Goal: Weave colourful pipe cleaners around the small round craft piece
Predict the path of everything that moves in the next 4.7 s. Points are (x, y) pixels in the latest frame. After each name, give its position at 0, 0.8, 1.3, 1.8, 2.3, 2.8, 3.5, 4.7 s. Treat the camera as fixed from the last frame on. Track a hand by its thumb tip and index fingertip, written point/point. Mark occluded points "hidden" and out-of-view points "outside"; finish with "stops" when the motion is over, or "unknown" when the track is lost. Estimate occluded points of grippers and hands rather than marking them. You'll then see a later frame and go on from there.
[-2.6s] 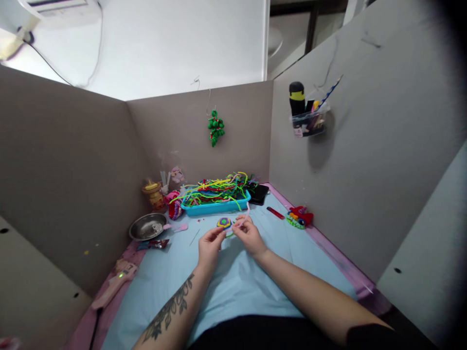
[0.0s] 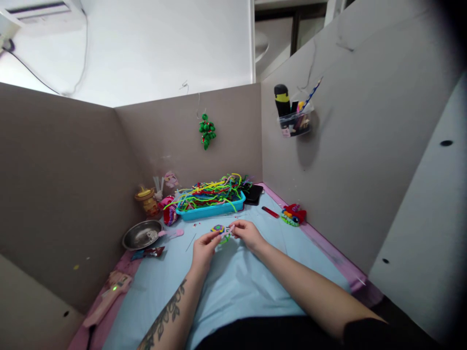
left hand: (221, 237)/(220, 232) (225, 240)/(220, 232) (223, 241)/(218, 228) (224, 239)/(220, 227) (220, 237)/(212, 226) (217, 238)/(211, 226) (223, 238)/(214, 223) (219, 243)/(219, 232)
right hand: (231, 228)/(229, 228) (226, 235)/(227, 233) (228, 243)/(219, 241) (228, 241)/(221, 241) (225, 245)/(216, 243) (225, 245)/(218, 241) (228, 234)/(224, 235) (221, 241)/(219, 245)

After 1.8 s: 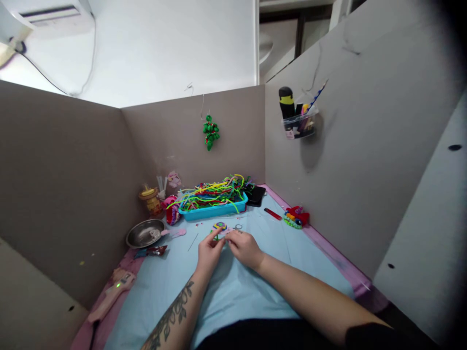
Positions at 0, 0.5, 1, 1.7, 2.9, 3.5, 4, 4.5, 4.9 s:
left hand: (226, 240)/(223, 228) (222, 237)/(215, 226) (220, 238)/(213, 226) (225, 238)/(217, 223) (221, 243)/(221, 232) (221, 237)/(216, 228) (211, 233)/(205, 223) (213, 231)/(207, 224) (219, 234)/(211, 226)
right hand: (231, 242)/(224, 242) (227, 245)/(219, 243) (228, 245)/(220, 241) (231, 234)/(227, 235) (223, 241)/(222, 246) (234, 234)/(234, 235) (239, 223)/(238, 227) (239, 221)/(238, 225) (228, 234)/(226, 231)

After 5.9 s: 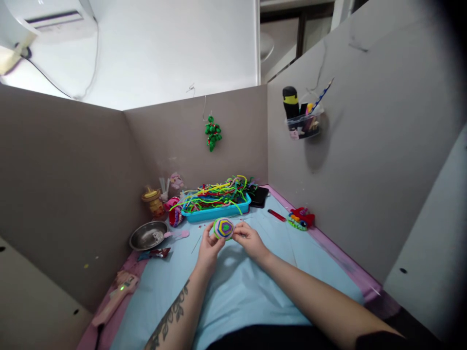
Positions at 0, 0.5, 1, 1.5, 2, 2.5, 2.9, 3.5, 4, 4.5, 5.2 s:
left hand: (224, 237)/(215, 223) (221, 236)/(214, 224) (220, 235)/(212, 226) (226, 239)/(222, 229) (226, 238)/(217, 225) (228, 239)/(227, 233) (225, 237)/(223, 230) (222, 235)/(219, 230) (225, 236)/(222, 232) stops

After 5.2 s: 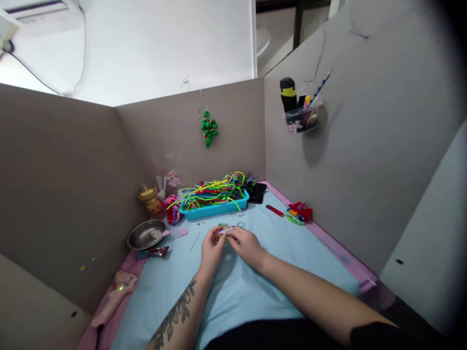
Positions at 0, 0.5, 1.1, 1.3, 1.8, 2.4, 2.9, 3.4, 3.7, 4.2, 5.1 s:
round multicoloured pipe cleaner craft piece: (224, 229) (225, 231) (226, 232) (225, 240) (223, 233) (224, 229) (224, 231) (220, 233) (223, 237) (224, 232) (222, 226)
left hand: (226, 234)/(222, 227) (228, 237)/(226, 230) (230, 239)/(228, 231) (232, 245)/(233, 234) (229, 239)/(227, 228) (231, 238)/(222, 222) (228, 237)/(219, 222) (225, 235)/(217, 224) (227, 243)/(223, 226) (228, 236)/(219, 225) (219, 231)/(212, 221)
right hand: (230, 237)/(226, 236) (231, 238)/(228, 237) (232, 239)/(231, 239) (231, 239)/(229, 239) (233, 237)/(227, 233) (231, 235)/(229, 237) (231, 237)/(230, 238) (231, 240)/(227, 239) (226, 241)/(223, 242) (237, 232)/(235, 236) (242, 220)/(240, 221)

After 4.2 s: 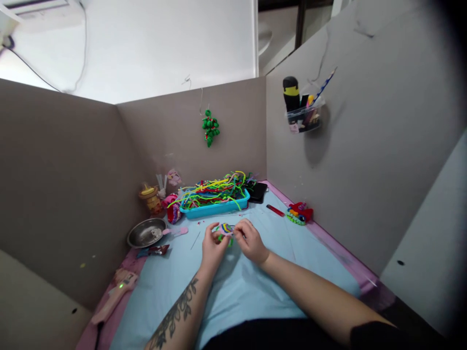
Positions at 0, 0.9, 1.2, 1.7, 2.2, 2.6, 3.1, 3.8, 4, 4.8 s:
left hand: (229, 235)/(219, 224) (220, 230)/(213, 220) (221, 230)/(213, 222) (222, 231)/(213, 219) (222, 231)/(211, 220) (225, 231)/(212, 217) (221, 230)/(210, 219) (222, 231)/(209, 222) (227, 233)/(217, 224) (224, 230)/(208, 220)
right hand: (238, 231)/(236, 235) (243, 219)/(241, 221) (235, 230)/(234, 227) (231, 233)/(228, 232) (230, 232)/(229, 233) (230, 232)/(227, 232) (233, 228)/(232, 230) (233, 227)/(233, 229) (233, 229)/(232, 231) (231, 233)/(230, 235)

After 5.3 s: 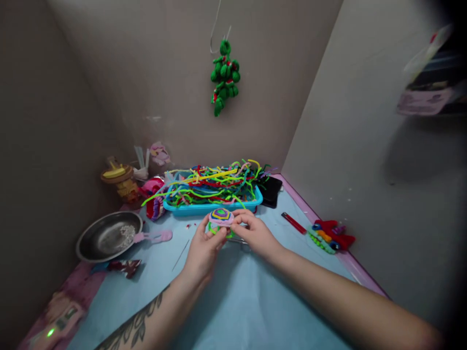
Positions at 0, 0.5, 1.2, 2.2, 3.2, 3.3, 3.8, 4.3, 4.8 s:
round multicoloured pipe cleaner craft piece: (221, 220) (207, 204) (208, 227) (211, 249) (221, 255) (220, 253) (220, 253) (224, 250) (224, 248)
left hand: (228, 227)/(216, 212) (214, 210)/(197, 199) (214, 232)/(198, 220) (219, 258)/(197, 237) (234, 269)/(220, 244) (234, 269)/(214, 240) (234, 269)/(213, 241) (236, 268)/(216, 241) (236, 267)/(218, 244)
right hand: (231, 225)/(230, 229) (217, 211)/(217, 214) (220, 235)/(221, 241) (242, 254)/(234, 252) (236, 264)/(230, 268) (236, 266)/(229, 268) (236, 266)/(230, 265) (237, 259)/(234, 259) (232, 263)/(231, 261)

